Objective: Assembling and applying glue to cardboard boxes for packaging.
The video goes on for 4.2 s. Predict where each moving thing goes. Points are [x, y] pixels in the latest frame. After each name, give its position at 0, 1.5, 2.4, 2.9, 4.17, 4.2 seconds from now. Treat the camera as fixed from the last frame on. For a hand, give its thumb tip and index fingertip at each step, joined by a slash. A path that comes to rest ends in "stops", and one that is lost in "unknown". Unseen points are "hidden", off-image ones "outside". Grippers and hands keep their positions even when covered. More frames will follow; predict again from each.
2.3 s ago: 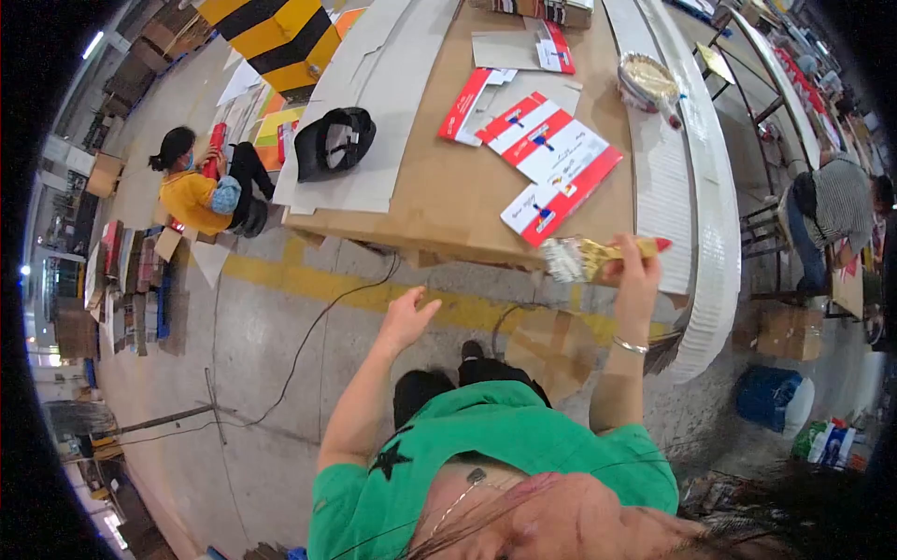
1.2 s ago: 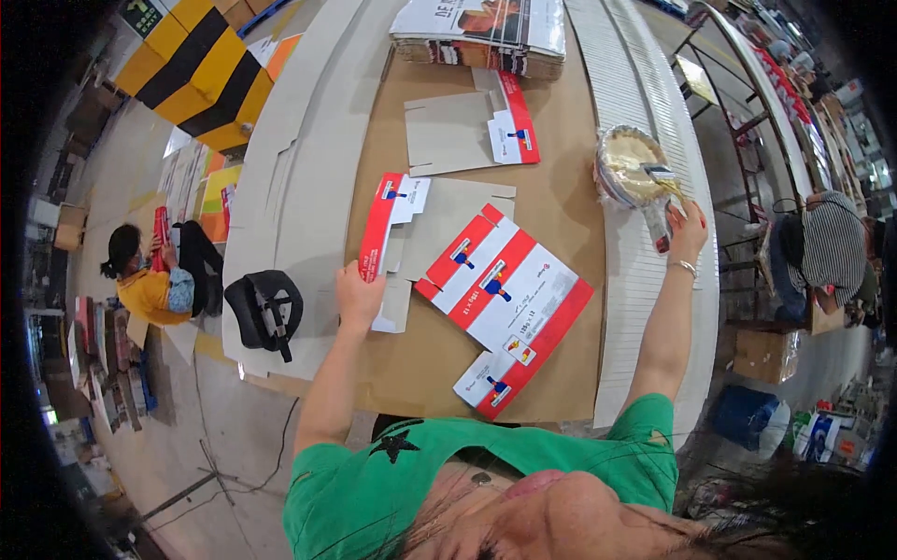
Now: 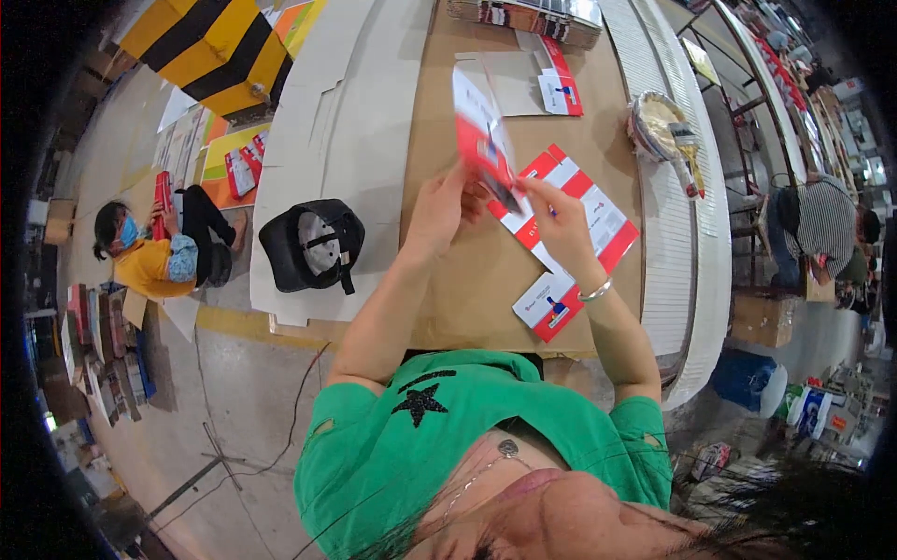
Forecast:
red and white printed carton: [486, 140] [497, 143] [488, 158] [481, 157] [501, 179] [501, 177]
left hand: [480, 175]/[496, 186] [473, 128]/[473, 84] [490, 124]/[471, 65] [490, 125]/[499, 71] [519, 131]/[528, 96] [517, 130]/[528, 96]
right hand: [526, 204]/[521, 172] [537, 120]/[511, 57] [526, 59]/[516, 43] [544, 62]/[543, 56] [560, 97]/[563, 98] [559, 97]/[563, 96]

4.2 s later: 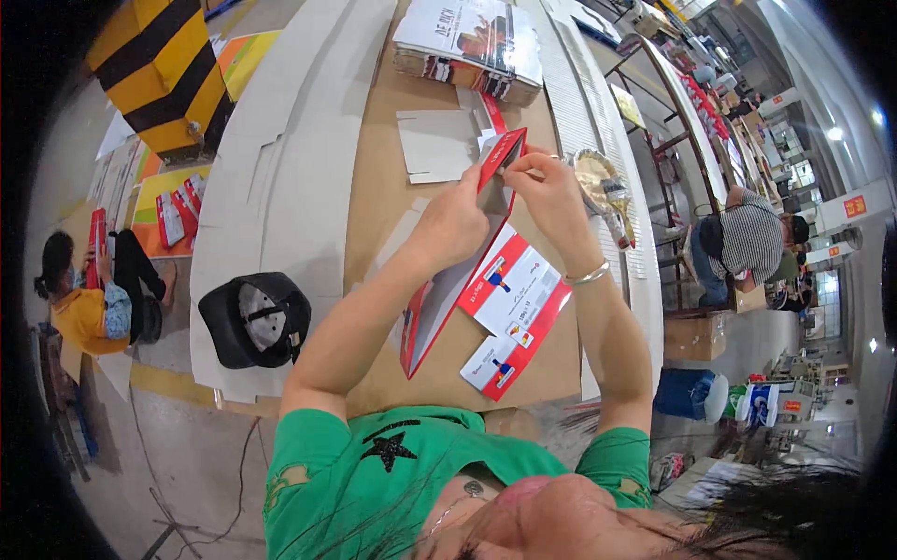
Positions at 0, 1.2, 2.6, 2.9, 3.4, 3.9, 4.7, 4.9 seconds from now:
red and white printed carton: [460, 259] [475, 278] [486, 285] [475, 287] [466, 307] [456, 318] [451, 312] [452, 311]
left hand: [468, 205]/[478, 168] [486, 211]/[492, 169] [503, 216]/[505, 201] [502, 216]/[504, 194] [495, 241]/[497, 215] [517, 282]/[499, 236] [501, 314]/[496, 270] [505, 319]/[502, 273]
right hand: [512, 173]/[514, 171] [545, 189]/[546, 182] [557, 199]/[557, 180] [548, 210]/[545, 205] [537, 233]/[533, 237] [532, 257]/[520, 252] [527, 300]/[522, 298] [540, 300]/[534, 297]

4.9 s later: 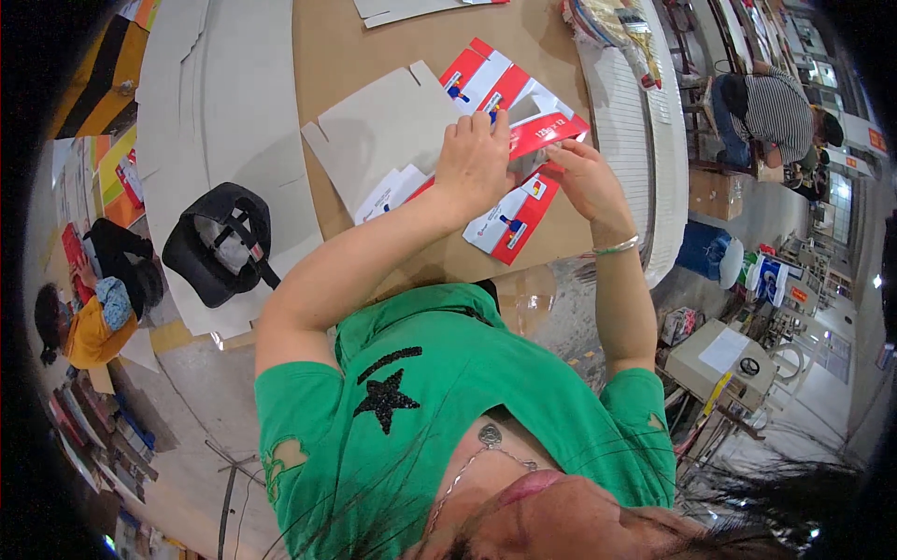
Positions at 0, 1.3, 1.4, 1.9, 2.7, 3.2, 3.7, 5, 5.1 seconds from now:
red and white printed carton: [442, 168] [357, 77] [351, 78] [453, 47] [455, 63] [379, 20] [369, 29] [345, 42] [351, 46]
left hand: [510, 170]/[500, 115] outside outside [450, 30]/outside [417, 64]/[430, 1] [363, 72]/[346, 38] [359, 61]/[360, 62] [337, 56]/outside [319, 37]/outside
right hand: [552, 146]/[544, 143] [494, 197]/[488, 200] [504, 190]/[493, 188] [440, 18]/[427, 4] outside [363, 25]/[364, 36] [350, 33]/[355, 38] [330, 71]/[324, 48] [333, 71]/[326, 53]

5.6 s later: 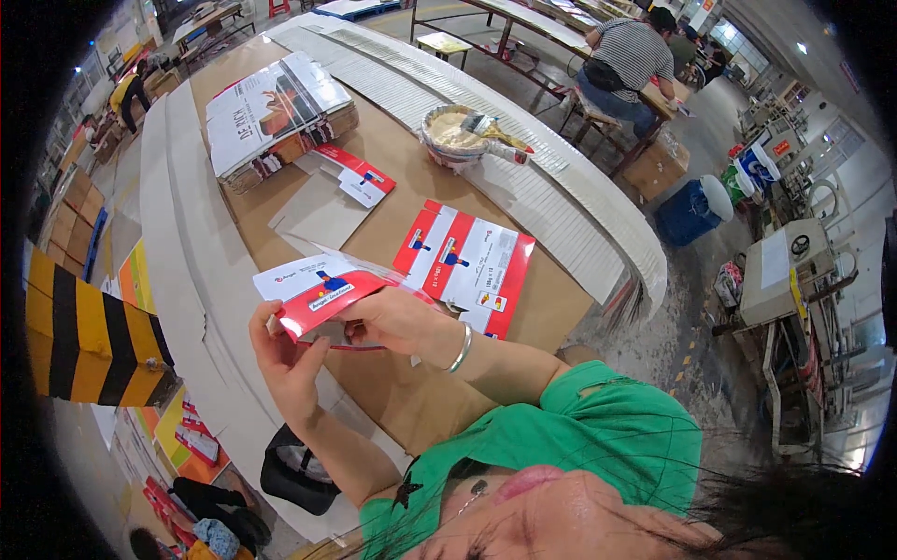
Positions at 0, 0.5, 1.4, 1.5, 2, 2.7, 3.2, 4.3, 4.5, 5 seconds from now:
red and white printed carton: [332, 297] [341, 293] [351, 295] [350, 294] [356, 287] [354, 286] [346, 294] [438, 320] [447, 323] [451, 324]
left hand: [324, 342]/[274, 298] [330, 329]/[279, 285] [343, 326]/[290, 273] [349, 336]/[286, 277] [349, 342]/[290, 279] [346, 341]/[291, 283] [331, 330]/[284, 287] [334, 294]/[337, 297] [338, 292]/[346, 297] [341, 286]/[349, 300]
right hand: [330, 305]/[327, 302] [348, 305]/[339, 297] [347, 295]/[343, 295] [345, 296]/[342, 293] [347, 301]/[344, 296] [346, 295]/[343, 287] [355, 281]/[333, 294] [376, 270]/[375, 255] [375, 274]/[376, 261] [376, 272]/[383, 263]

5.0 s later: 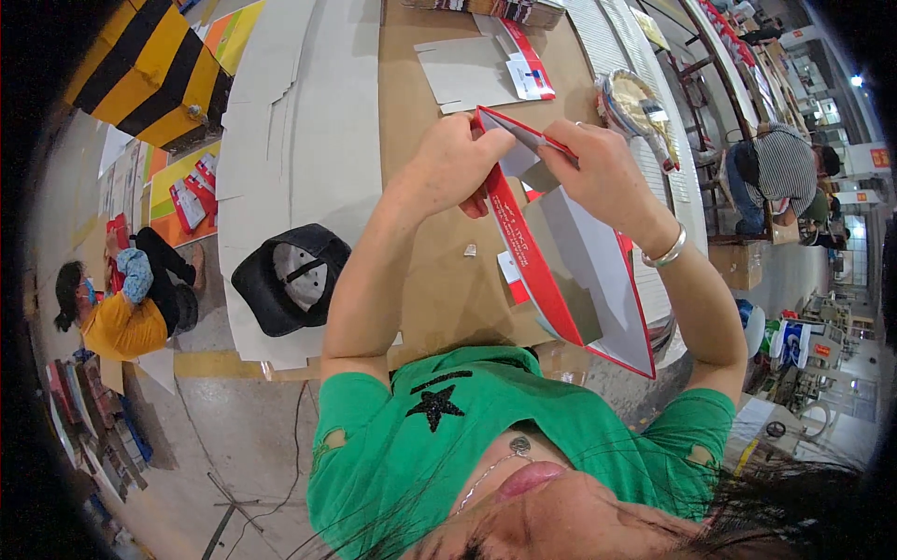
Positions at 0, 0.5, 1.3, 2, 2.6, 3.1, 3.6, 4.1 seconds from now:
red and white printed carton: [563, 245] [565, 246] [465, 142] [427, 89] stops
red and white printed carton: [521, 274] [521, 274] [521, 274] [577, 206] [567, 217] [571, 197] [517, 175] [547, 116]
left hand: [512, 136]/[496, 154] [513, 141]/[496, 159] [385, 83]/[376, 91] [519, 261]/[509, 218] [498, 217]/[496, 195] [503, 208]/[491, 178] [472, 116]/[379, 68] [488, 191]/[468, 165]
right hand: [548, 150]/[556, 149] [551, 152]/[556, 153] [615, 191]/[612, 195] [568, 256]/[563, 260] [527, 241]/[531, 215] [593, 201]/[595, 188] [598, 205]/[594, 204] [501, 234]/[495, 246]

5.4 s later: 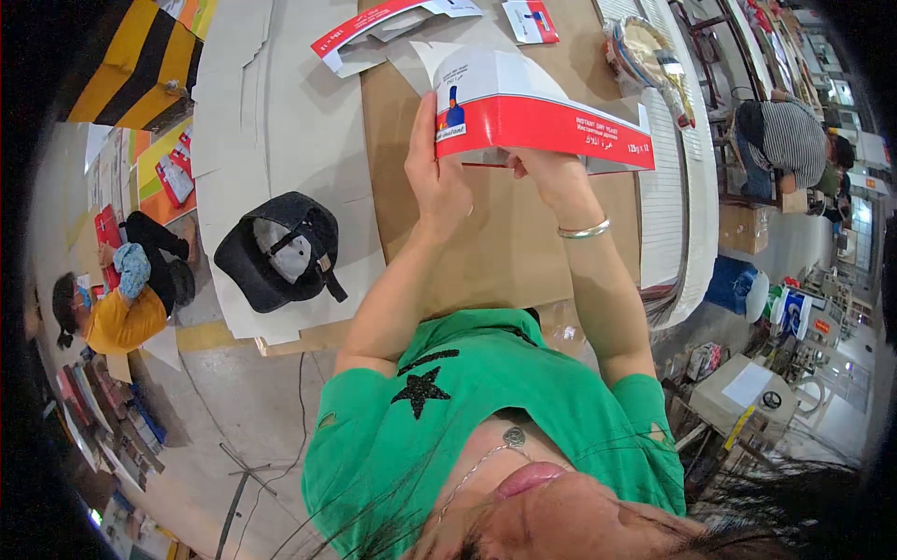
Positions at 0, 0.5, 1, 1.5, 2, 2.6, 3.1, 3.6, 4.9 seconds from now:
red and white printed carton: [533, 119] [535, 123] [527, 136] [532, 135] [536, 137] [541, 146] [546, 157] [527, 147] [552, 164]
left hand: [449, 135]/[433, 97] [448, 128]/[434, 93] [439, 112]/[451, 94] [478, 165]/[490, 143] [482, 167]/[493, 149] [489, 167]/[504, 155] [487, 173]/[500, 156] [464, 149]/[481, 151] [472, 144]/[490, 139]
right hand: [496, 130]/[504, 120] [493, 133]/[502, 132] [488, 143]/[490, 146] [497, 136]/[496, 141] [502, 137]/[501, 148] [523, 121]/[511, 135] [511, 147]/[502, 145] [490, 191]/[481, 166] [509, 190]/[503, 160]

